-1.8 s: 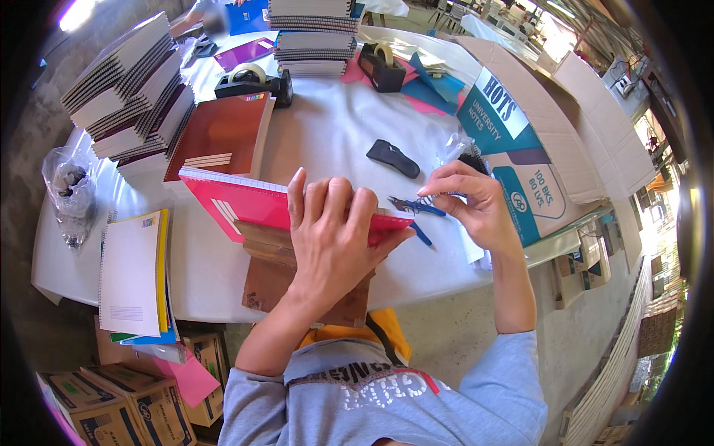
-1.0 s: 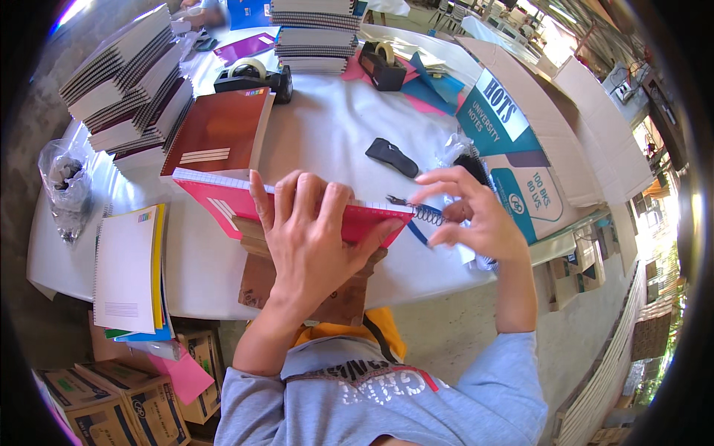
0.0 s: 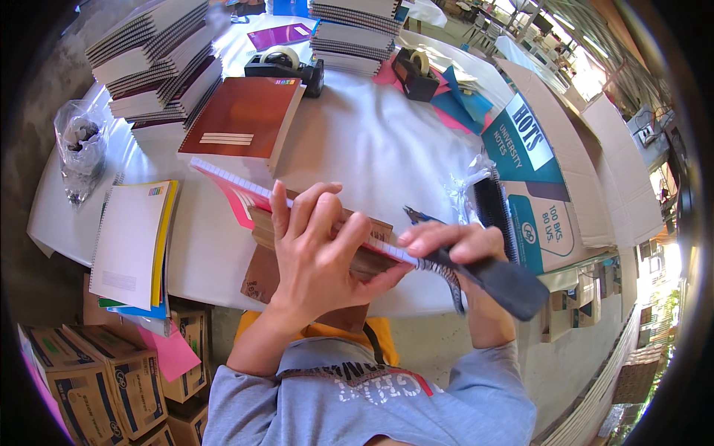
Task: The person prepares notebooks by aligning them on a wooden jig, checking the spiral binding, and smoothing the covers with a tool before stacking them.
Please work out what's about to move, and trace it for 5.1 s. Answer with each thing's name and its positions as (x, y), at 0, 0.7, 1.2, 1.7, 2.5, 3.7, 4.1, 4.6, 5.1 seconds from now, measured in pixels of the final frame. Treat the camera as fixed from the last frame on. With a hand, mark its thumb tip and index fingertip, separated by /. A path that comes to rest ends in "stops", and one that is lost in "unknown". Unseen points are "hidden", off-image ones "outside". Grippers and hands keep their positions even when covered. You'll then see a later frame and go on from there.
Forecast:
pink notebook: (279, 214) (283, 216) (292, 212) (302, 195) (338, 201) (326, 204) (316, 208) (205, 94) (297, 196)
black spiral coil: (453, 281) (484, 262) (470, 263) (448, 227) (385, 177) (343, 195) (335, 196) (117, 58) (373, 220)
black rubber strip tool: (491, 277) (436, 220) (476, 200) (491, 198) (405, 125) (275, 156) (300, 125) (430, 167) (430, 167)
blue-handled pliers: (419, 219) (419, 219) (419, 219) (419, 219) (419, 219) hidden hidden (420, 222) (401, 302)
left hand: (402, 262)/(362, 237) (405, 251)/(364, 230) (402, 240)/(373, 173) (405, 230)/(360, 139) (334, 195)/(288, 155) (291, 192)/(219, 143) (249, 169)/(217, 151) (76, 127)/(87, 136) (328, 273)/(348, 252)
right hand: (487, 251)/(463, 224) (423, 225)/(416, 223) (421, 206)/(420, 214) (428, 183)/(413, 167) (380, 144)/(366, 136) (276, 156)/(251, 145) (322, 131)/(294, 121) (417, 232)/(428, 208) (380, 312)/(387, 281)

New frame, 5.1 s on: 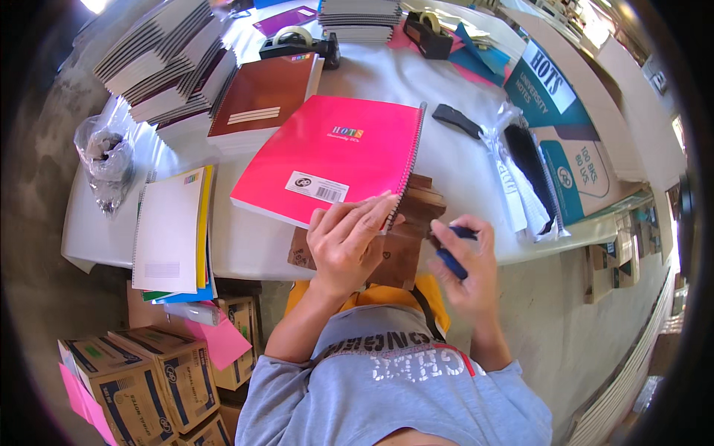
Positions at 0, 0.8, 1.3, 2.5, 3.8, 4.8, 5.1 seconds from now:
pink notebook: (332, 156) (289, 122) (173, 233) (166, 232) stops
black spiral coil: (411, 165) (270, 100) (136, 229) (133, 236) stops
blue-handled pliers: (450, 245) (456, 235) (449, 159) hidden hidden (462, 157) (462, 157)
reddish-brown notebook: (263, 95) (263, 95) (263, 95) (281, 88) (273, 82) (357, 223) (357, 228)
left hand: (373, 223)/(391, 196) (218, 191)/(196, 179) (137, 275)/(128, 268) (259, 128)/(241, 117) (265, 133)/(237, 114) (304, 230)/(296, 212) (310, 257)/(302, 242)
right hand: (430, 259)/(434, 224) (476, 235)/(467, 199) (456, 161)/(460, 145) (325, 81)/(327, 76) (313, 73)/(309, 64) (420, 240)/(447, 206) (422, 260)/(429, 240)

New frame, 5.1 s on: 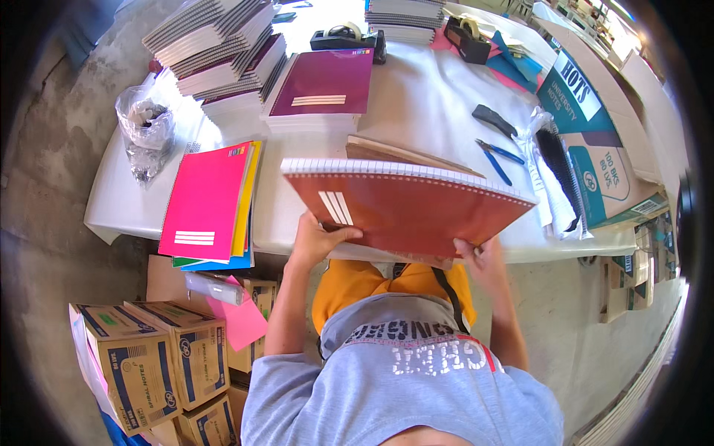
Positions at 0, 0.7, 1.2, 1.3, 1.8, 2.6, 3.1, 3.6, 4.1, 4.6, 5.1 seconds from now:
reddish-brown notebook: (402, 207) (408, 74) (410, 83) (404, 85) (419, 139) (419, 139) (411, 143) (409, 153) (407, 146) stops
black spiral coil: hidden hidden hidden hidden hidden hidden hidden (539, 154) (537, 161) (541, 166) (538, 173)
left hand: (354, 233)/(348, 218) (334, 124)/(324, 116) (329, 125)/(325, 113) (330, 128)/(327, 117) (317, 144)/(305, 118) (438, 149)/(364, 73) (513, 171)/(491, 137) (508, 168)/(485, 147) (508, 169)/(485, 131) (511, 178)/(502, 116) (509, 184)/(505, 117)
right hand: (459, 243)/(466, 225) (486, 132)/(497, 110) (486, 141)/(498, 120) (480, 142)/(495, 120) (485, 188)/(506, 134) (570, 141)/(571, 134) (552, 144)/(553, 137) (539, 162)/(533, 138) (525, 173)/(523, 148) (531, 170)/(526, 152) (533, 173)/(521, 165)

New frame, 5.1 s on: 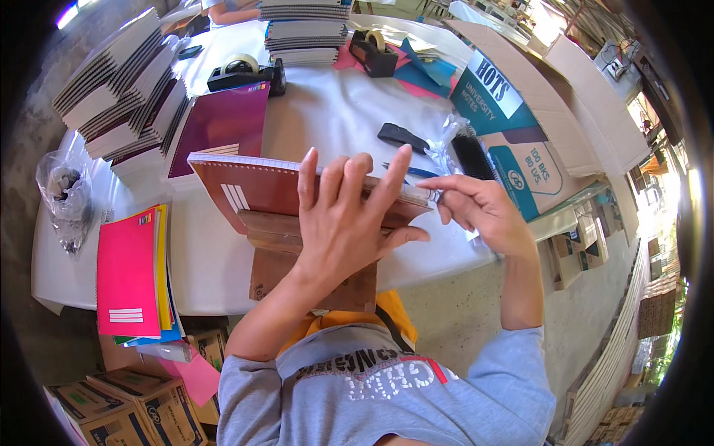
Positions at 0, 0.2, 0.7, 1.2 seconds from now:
left hand: (416, 222)/(401, 153) (412, 201)/(403, 151) (398, 195)/(410, 157) (383, 210)/(366, 188)
right hand: (442, 208)/(428, 200) (436, 210)/(432, 189) (437, 192)/(426, 191) (441, 201)/(422, 192)

